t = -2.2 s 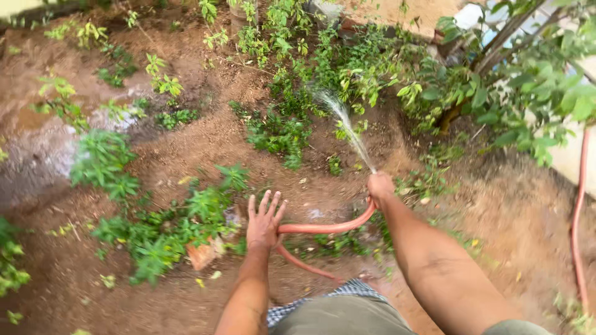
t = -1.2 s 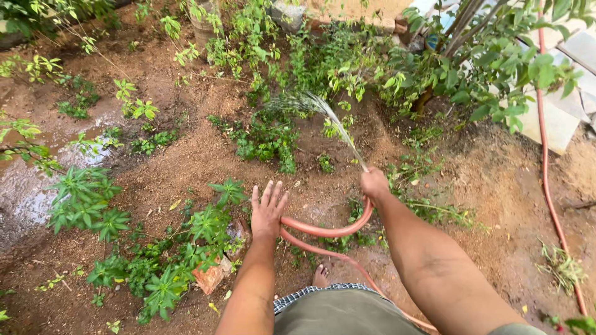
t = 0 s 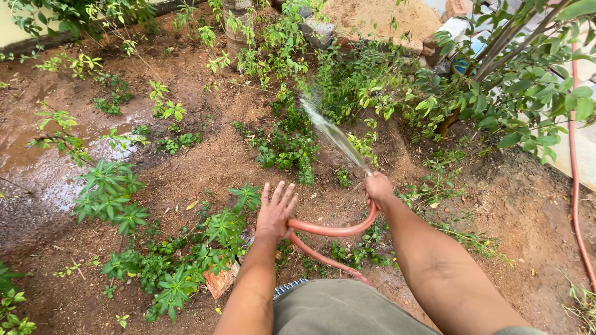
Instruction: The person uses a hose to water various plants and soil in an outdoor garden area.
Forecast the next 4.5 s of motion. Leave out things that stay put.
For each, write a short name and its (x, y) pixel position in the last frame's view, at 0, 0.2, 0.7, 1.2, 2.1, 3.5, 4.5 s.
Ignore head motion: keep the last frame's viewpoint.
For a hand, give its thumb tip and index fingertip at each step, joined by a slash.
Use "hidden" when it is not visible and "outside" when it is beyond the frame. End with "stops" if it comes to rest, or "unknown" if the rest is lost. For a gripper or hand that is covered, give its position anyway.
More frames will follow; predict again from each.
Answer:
orange garden hose: (336, 232) (334, 231) (326, 230) (324, 231) (328, 241) (332, 240) (333, 234)
left hand: (293, 231)/(296, 194) (287, 230)/(293, 195) (279, 230)/(283, 198) (279, 231)/(287, 198) (282, 239)/(288, 203) (284, 237)/(285, 203) (286, 231)/(291, 196)
right hand: (369, 184)/(367, 184) (365, 184)/(362, 184) (355, 183)/(354, 179) (349, 184)/(347, 184) (352, 206)/(350, 210) (365, 211)/(363, 218) (368, 198)/(367, 205)

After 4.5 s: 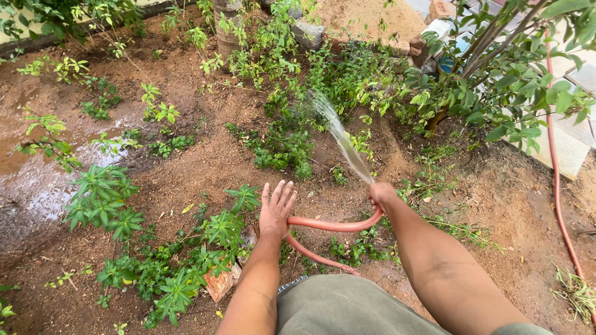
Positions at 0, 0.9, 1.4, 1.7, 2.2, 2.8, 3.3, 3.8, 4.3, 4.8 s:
orange garden hose: (338, 227) (341, 221) (343, 220) (342, 224) (336, 229) (324, 245) (328, 241) (337, 241) (344, 240) (346, 242)
left hand: (293, 226)/(296, 191) (294, 219)/(300, 186) (296, 214)/(302, 180) (295, 216)/(301, 183) (288, 222)/(293, 190) (278, 233)/(285, 200) (282, 232)/(288, 199) (291, 233)/(296, 200) (297, 234)/(302, 201) (300, 234)/(305, 201)
right hand: (370, 191)/(369, 198) (382, 188)/(381, 192) (393, 187)/(392, 187) (394, 196)/(391, 195) (392, 200)/(390, 203) (374, 213)/(371, 218) (378, 213)/(377, 213) (385, 210)/(382, 212) (392, 213)/(389, 217) (389, 211)/(385, 214)

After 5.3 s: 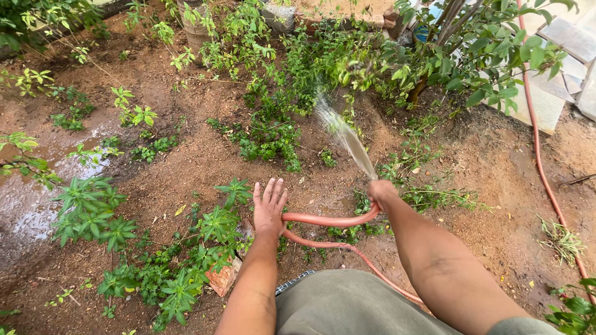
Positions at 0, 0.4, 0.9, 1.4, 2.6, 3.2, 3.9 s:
orange garden hose: (333, 221) (331, 222) (327, 223) (326, 217) (323, 209) (325, 218) (369, 211)
left hand: (287, 222)/(287, 190) (285, 222)/(283, 190) (284, 219)/(281, 190) (282, 222)/(279, 189) (280, 189)/(273, 148) (284, 187)/(281, 147) (328, 172)/(342, 139)
right hand: (373, 190)/(371, 194) (368, 187)/(366, 192) (357, 177)/(359, 182) (362, 170)/(365, 174) (354, 176)/(353, 179) (356, 195)/(358, 202) (427, 202)/(425, 210)

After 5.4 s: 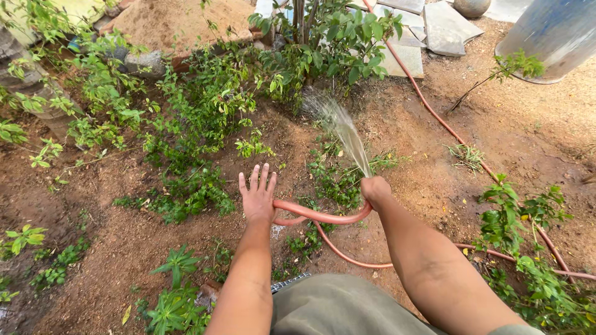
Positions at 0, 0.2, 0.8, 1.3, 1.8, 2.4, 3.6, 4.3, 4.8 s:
orange garden hose: (324, 218) (323, 222) (309, 225) (308, 225) (306, 224) (311, 221) (317, 229) (320, 250) (313, 268)
left hand: (275, 207)/(275, 173) (272, 207)/(274, 175) (260, 213)/(260, 180) (256, 214)/(257, 182) (254, 213)/(257, 183) (258, 210)/(262, 179) (270, 211)/(275, 180) (285, 226)/(289, 189) (272, 239)/(280, 205)
right hand: (367, 182)/(367, 193) (362, 186)/(364, 192) (349, 188)/(351, 195) (347, 191)/(348, 199) (346, 188)/(348, 196) (355, 188)/(360, 193) (364, 195)/(365, 201) (373, 223)/(371, 230) (361, 259)/(359, 270)

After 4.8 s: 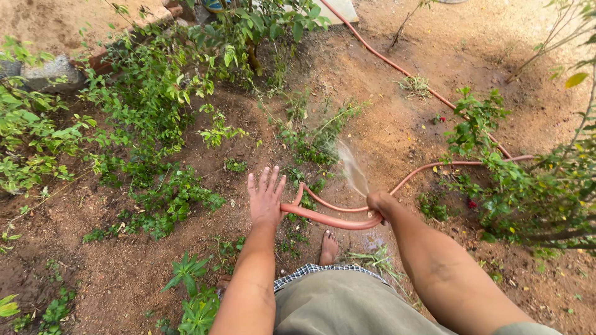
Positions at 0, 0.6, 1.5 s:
orange garden hose: (333, 221) (335, 237) (362, 276)
left hand: (288, 210)/(284, 175) (285, 219)/(288, 186) (310, 264)/(310, 232)
right hand: (370, 199)/(371, 209) (374, 207)/(374, 220) (399, 240)/(399, 248)

